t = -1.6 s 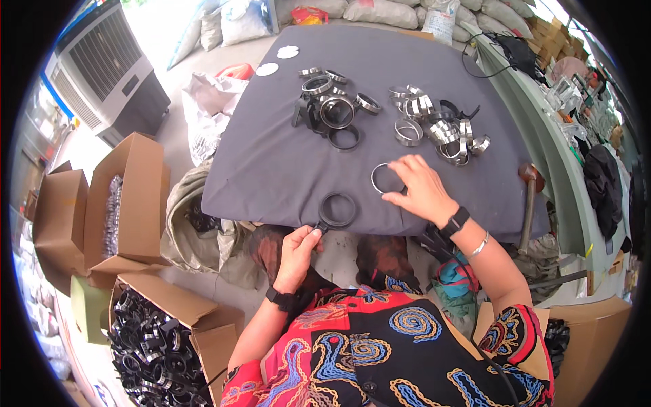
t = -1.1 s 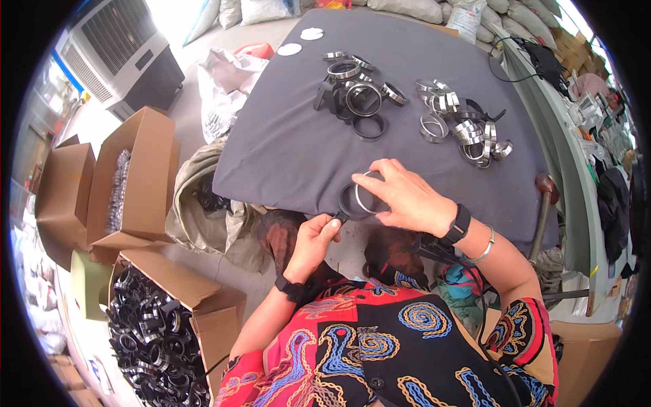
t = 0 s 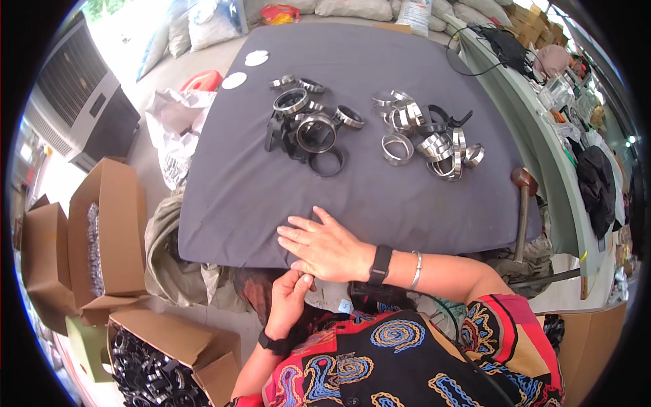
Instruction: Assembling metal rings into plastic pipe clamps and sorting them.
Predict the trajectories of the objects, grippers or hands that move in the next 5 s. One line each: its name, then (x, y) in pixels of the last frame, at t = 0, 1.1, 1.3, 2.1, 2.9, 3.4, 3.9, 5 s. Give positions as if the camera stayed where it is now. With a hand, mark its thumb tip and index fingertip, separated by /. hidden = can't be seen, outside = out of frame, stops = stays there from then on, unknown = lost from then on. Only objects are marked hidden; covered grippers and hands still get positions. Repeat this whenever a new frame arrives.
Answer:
black plastic pipe clamp: (439, 117) (456, 85) (396, 110) (300, 226) (289, 235) (278, 235) (309, 240) hidden
shiny metal ring: (397, 149) (397, 149) (397, 149) (370, 173) (331, 260) (372, 214) (366, 220) hidden
shiny metal ring: hidden hidden hidden (372, 168) (420, 186) stops
left hand: (310, 276)/(314, 286) (257, 178)/(247, 168) (333, 204)/(340, 195) (310, 249)/(312, 251) (301, 248)/(308, 270) (278, 260)/(298, 277) (300, 267)/(304, 278) (299, 273)/(305, 279)
right hand: (297, 267)/(285, 237) (465, 118)/(464, 119) (425, 166)/(417, 174) (378, 179)/(377, 183) (403, 201)/(408, 195) (370, 227)/(379, 219) (379, 237)/(352, 207) (280, 263)/(267, 235)

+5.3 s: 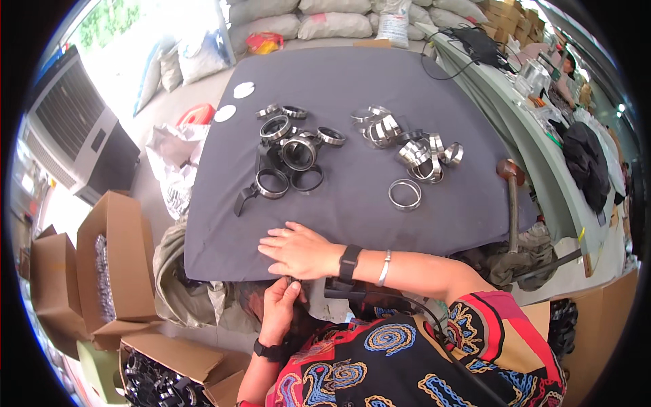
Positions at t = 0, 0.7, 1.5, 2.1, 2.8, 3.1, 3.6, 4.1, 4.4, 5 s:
black plastic pipe clamp: hidden (320, 197) (327, 168) stops
shiny metal ring: hidden (323, 196) (329, 168) stops
shiny metal ring: (405, 193) (405, 193) (405, 193) (371, 232) (337, 256) (349, 258) (354, 231) (359, 224) (341, 236) (301, 259)
thin metal ring: hidden hidden hidden (375, 230) (427, 206) stops
black plastic pipe clamp: (413, 137) (407, 170) (394, 220) (332, 218) (311, 221) (309, 224) (298, 250) (303, 252) (306, 253) (305, 260)
left hand: (298, 282)/(300, 294) (298, 201)/(287, 201) (377, 244)/(366, 235) (349, 249)/(341, 247) (319, 262)/(304, 261) (315, 264)/(303, 265) (283, 273)/(289, 282) (294, 276)/(296, 289) (295, 276)/(299, 288) (300, 277)/(303, 287)
right hand: (277, 264)/(266, 241) (406, 132)/(410, 130) (418, 202)/(405, 212) (381, 231)/(381, 239) (417, 216)/(422, 210) (364, 238)/(355, 244) (372, 235)/(367, 227) (353, 236)/(370, 208) (348, 250)/(336, 218) (326, 260)/(290, 255)

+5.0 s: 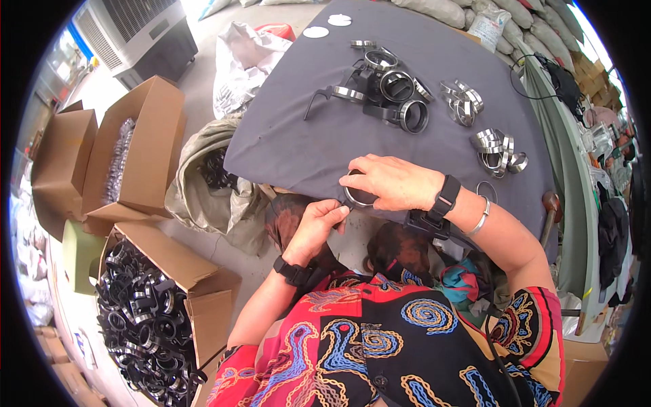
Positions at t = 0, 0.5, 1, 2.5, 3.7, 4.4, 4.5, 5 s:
shiny metal ring: (359, 188) (357, 189) (362, 189) (380, 159) (402, 189) (362, 182) stops
right hand: (381, 200)/(348, 181) (377, 198)/(347, 180) (357, 212)/(346, 167) (367, 175)/(382, 178) (414, 196)/(406, 167) (355, 197)/(364, 165) (353, 198)/(364, 166) (351, 179)/(357, 149)

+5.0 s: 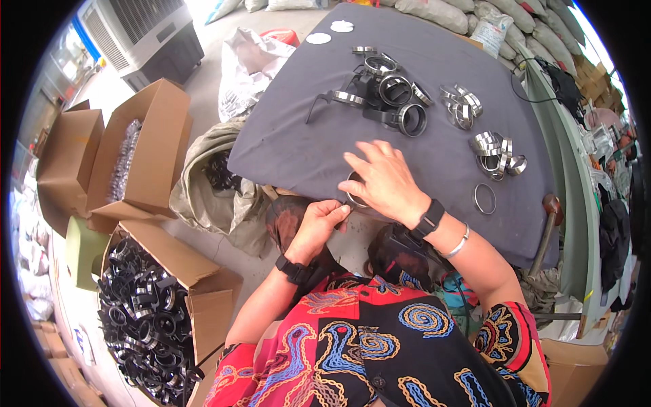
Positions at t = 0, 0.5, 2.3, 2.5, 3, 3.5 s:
black plastic pipe clamp: (346, 99) (346, 99) (354, 101) (357, 92) (370, 90) hidden
shiny metal ring: (349, 98) (349, 98) (355, 98) (358, 90) (370, 87) hidden
pile of clamps with metal rings: (388, 82) (388, 82) (386, 82) (388, 78) (397, 81) (412, 85)
cluster of metal rings: (461, 105) (461, 105) (461, 105) (461, 105) (460, 113) (483, 140)
left hand: (347, 209)/(350, 218) (337, 218)/(341, 225) (360, 129)/(341, 79) (367, 112)/(346, 69) (380, 131)/(370, 74) (396, 122)/(392, 68)
right hand: (346, 183)/(352, 153) (316, 199)/(320, 170) (390, 109)/(402, 88) (402, 93)/(414, 82) (448, 119)/(453, 115) (478, 142)/(484, 126)

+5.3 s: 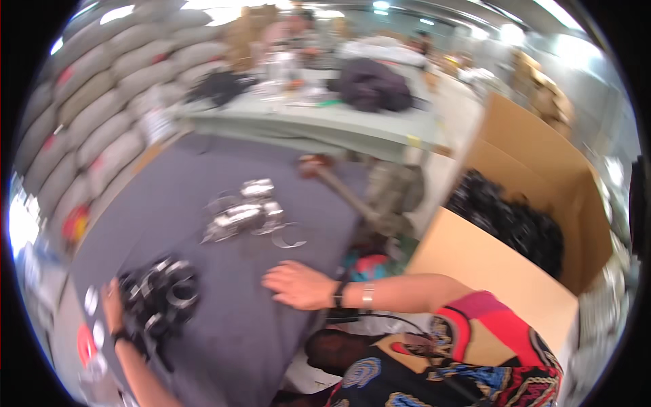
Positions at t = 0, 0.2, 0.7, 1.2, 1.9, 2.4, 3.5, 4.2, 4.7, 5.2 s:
pile of clamps with metal rings: (158, 295) (174, 275) stops
bunch of black plastic clamps: hidden hidden hidden hidden hidden (538, 273) (508, 272) (521, 265) (514, 246) (531, 231)
left hand: (117, 283)/(113, 280) (166, 235)/(146, 220) (335, 318)/(310, 278) (293, 309)/(298, 275) (445, 247)/(442, 241) (469, 232)/(464, 231) (500, 247)/(491, 237) (466, 262)/(468, 241) (345, 254)/(349, 226) (336, 257)/(342, 230)
right hand: (278, 300)/(269, 283) (289, 283)/(284, 268) (457, 209)/(450, 203) (546, 269)/(550, 269) (528, 288)/(545, 285) (535, 280)/(536, 274) (510, 277)/(512, 265) (512, 270)/(511, 262) (538, 271)/(541, 273) (522, 236)/(520, 229)

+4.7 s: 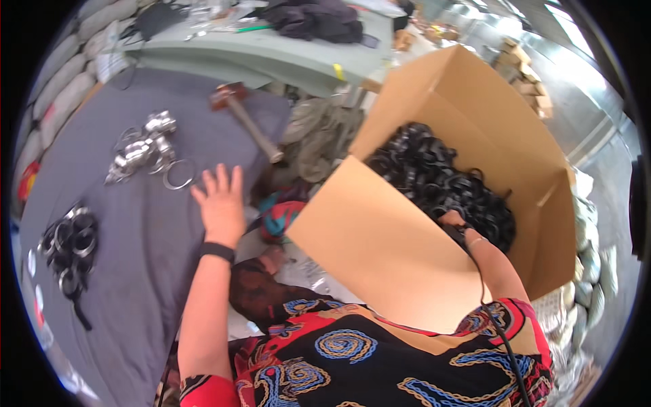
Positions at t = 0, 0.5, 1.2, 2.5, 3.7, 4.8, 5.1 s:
thin metal ring: (179, 174) (179, 174) (179, 174) (179, 174) (184, 174) (168, 272) (158, 268)
bunch of black plastic clamps: (448, 203) (468, 192) (172, 100) (108, 210) stops
black plastic pipe clamp: hidden hidden hidden hidden (115, 240) (163, 315) (161, 312)
left hand: (234, 199)/(237, 166) (225, 203)/(231, 172) (197, 277)/(169, 244) (92, 232)/(69, 212) (108, 252)/(111, 273) (176, 338)/(185, 340) (177, 335)/(185, 338)
right hand: (474, 235)/(477, 237) (457, 195)/(455, 187) (170, 113)/(151, 97) (117, 219)/(106, 218) (189, 193)/(196, 171) (192, 278)/(139, 255) (178, 291)/(129, 219)

